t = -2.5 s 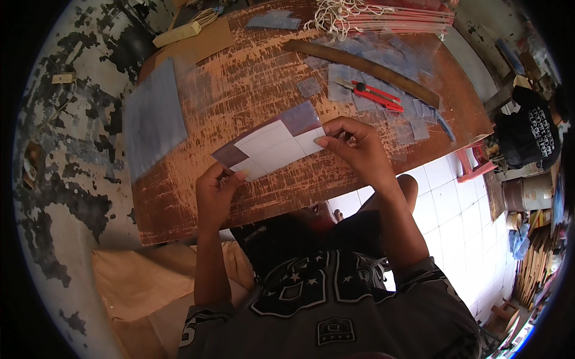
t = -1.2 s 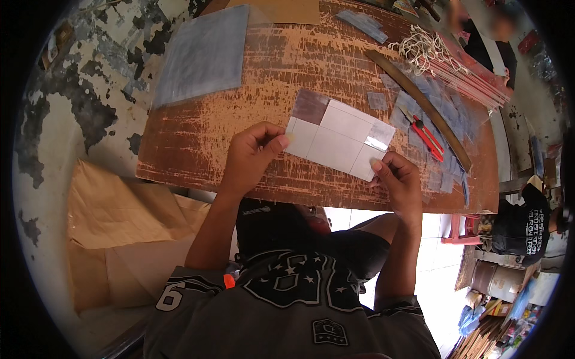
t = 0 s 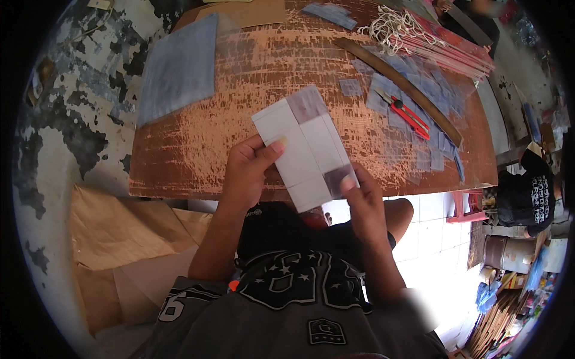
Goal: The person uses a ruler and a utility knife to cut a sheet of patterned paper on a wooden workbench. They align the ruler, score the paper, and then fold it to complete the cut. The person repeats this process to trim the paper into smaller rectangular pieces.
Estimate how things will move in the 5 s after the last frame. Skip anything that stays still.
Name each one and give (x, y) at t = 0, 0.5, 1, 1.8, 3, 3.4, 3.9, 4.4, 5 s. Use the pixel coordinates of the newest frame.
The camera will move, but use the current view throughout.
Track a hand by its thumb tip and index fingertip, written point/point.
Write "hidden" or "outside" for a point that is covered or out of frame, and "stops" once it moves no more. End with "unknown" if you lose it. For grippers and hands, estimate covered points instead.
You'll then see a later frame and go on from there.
white paper template with clear plastic sheets: (305, 149) (330, 190) (322, 187) (286, 160) (290, 163) (291, 164) (292, 168) stops
left hand: (278, 143)/(288, 137) (312, 182)/(317, 174) (310, 171)/(312, 168) (296, 142)/(298, 139) (276, 125)/(273, 120) (295, 149)/(306, 138) (318, 140)/(323, 132) (317, 142)/(324, 135) (312, 144)/(325, 137)
right hand: (345, 177)/(333, 165) (341, 162)/(342, 154) (342, 161)/(347, 162) (330, 173)/(320, 151) (310, 178)/(317, 154) (310, 178)/(317, 153) (308, 178)/(316, 153) (309, 180)/(317, 155) (400, 125)/(405, 108)

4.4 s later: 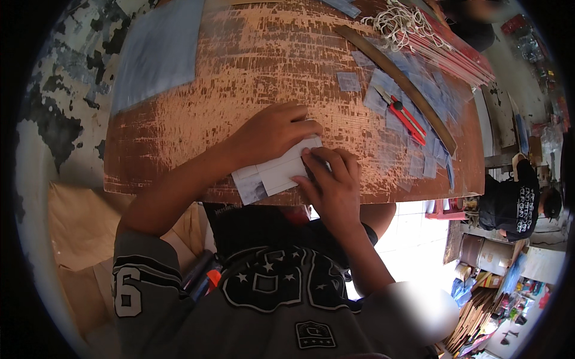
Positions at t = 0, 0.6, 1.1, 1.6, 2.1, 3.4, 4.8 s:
red utility knife: (404, 118) (399, 112) (404, 118) (411, 169) (363, 207) (339, 195) (319, 193)
left hand: (308, 139)/(317, 132) (302, 140)/(317, 134) (299, 139)/(317, 133) (294, 148)/(315, 135) (289, 153)/(314, 134) (285, 173)/(312, 133) (292, 175)/(319, 132)
right hand: (297, 180)/(307, 154) (398, 129)/(406, 112) (404, 125)/(408, 116) (406, 171)/(406, 162) (346, 215)/(343, 202) (325, 208)/(321, 195) (326, 215)/(323, 179)

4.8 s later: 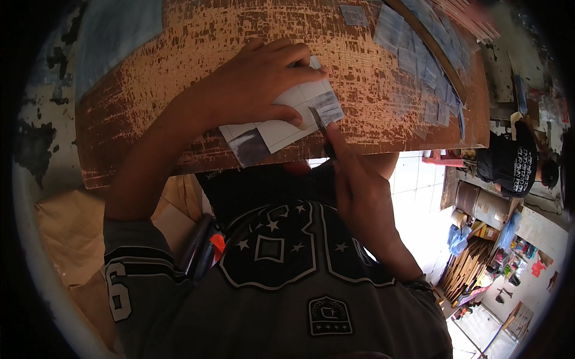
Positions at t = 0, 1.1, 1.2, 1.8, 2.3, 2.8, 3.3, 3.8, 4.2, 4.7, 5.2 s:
red utility knife: (329, 144) (332, 154) (331, 154) (334, 157) (381, 150) (361, 91) (353, 79) (353, 77) (350, 79) (351, 78) (355, 76)
right hand: (340, 168)/(335, 127) (347, 187)/(339, 145) (347, 189)/(339, 146) (349, 195)/(339, 151) (387, 171)/(384, 151) (378, 96)/(368, 80) (372, 81)/(360, 69) (373, 78)/(359, 66) (372, 80)/(358, 68) (375, 77)/(357, 68) (382, 73)/(363, 66)

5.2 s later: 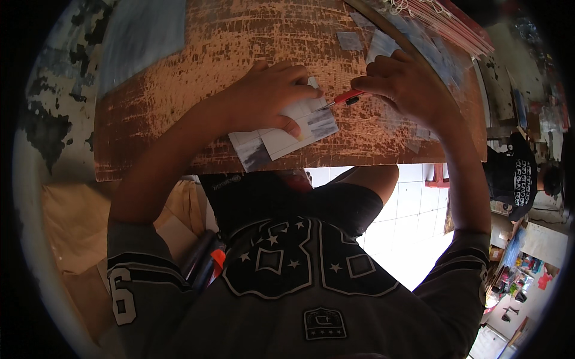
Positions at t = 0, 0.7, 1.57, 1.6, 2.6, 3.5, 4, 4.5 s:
red utility knife: (349, 95) (355, 92) (363, 90) (363, 90) (367, 91) (354, 194) (293, 173) (283, 164)
left hand: (293, 135)/(319, 93) (293, 137)/(318, 93) (292, 138)/(317, 94) (292, 138)/(317, 94) (292, 135)/(316, 93) (298, 129)/(319, 89) (301, 131)/(324, 91) (304, 123)/(329, 99)
right hand: (374, 92)/(357, 85) (378, 87)/(365, 81) (382, 87)/(369, 82) (382, 88)/(369, 82) (387, 92)/(371, 84) (363, 207)/(356, 184) (311, 208)/(295, 166) (305, 201)/(289, 159)

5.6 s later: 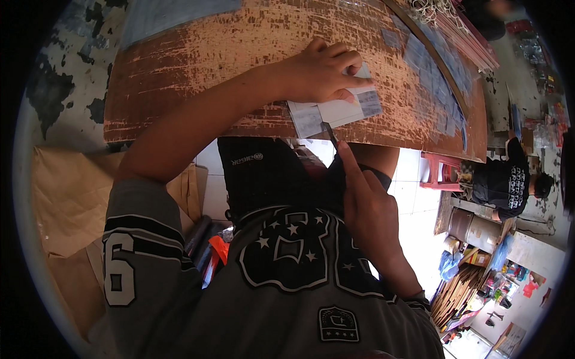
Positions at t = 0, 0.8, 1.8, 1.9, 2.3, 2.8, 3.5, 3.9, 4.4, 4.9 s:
red utility knife: (338, 148) (340, 154) (399, 176) (424, 166) (436, 122) (408, 108) (407, 109) (421, 121) (435, 129) (448, 146)
left hand: (346, 102)/(369, 88) (345, 102)/(367, 88) (340, 100)/(364, 85) (341, 100)/(363, 84) (335, 100)/(347, 80) (333, 102)/(343, 81) (332, 103)/(340, 82) (333, 105)/(342, 87) (331, 99)/(344, 87) (336, 94)/(348, 85)
right hand: (354, 188)/(346, 144) (355, 196)/(347, 154) (390, 190)/(407, 163) (411, 180)/(422, 160) (420, 129)/(418, 123) (398, 119)/(396, 115) (397, 120)/(395, 117) (412, 123)/(407, 118) (433, 133)/(423, 124) (451, 152)/(439, 134)

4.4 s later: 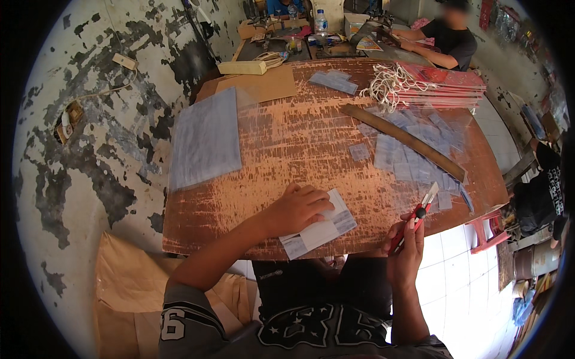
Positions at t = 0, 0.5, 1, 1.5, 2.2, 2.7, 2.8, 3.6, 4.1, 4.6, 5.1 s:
red utility knife: (416, 216) (432, 226) (436, 214) (432, 206) (425, 209) (426, 212) (426, 213) (425, 206) (411, 190) (418, 197) (409, 189)
right hand: (414, 221)/(404, 217) (433, 231)/(422, 218) (432, 225)/(422, 208) (427, 220)/(417, 211) (426, 226)/(412, 215) (426, 227)/(413, 215) (427, 226)/(412, 215) (432, 218)/(413, 210) (406, 209)/(398, 195) (414, 212)/(404, 199) (409, 202)/(398, 191)

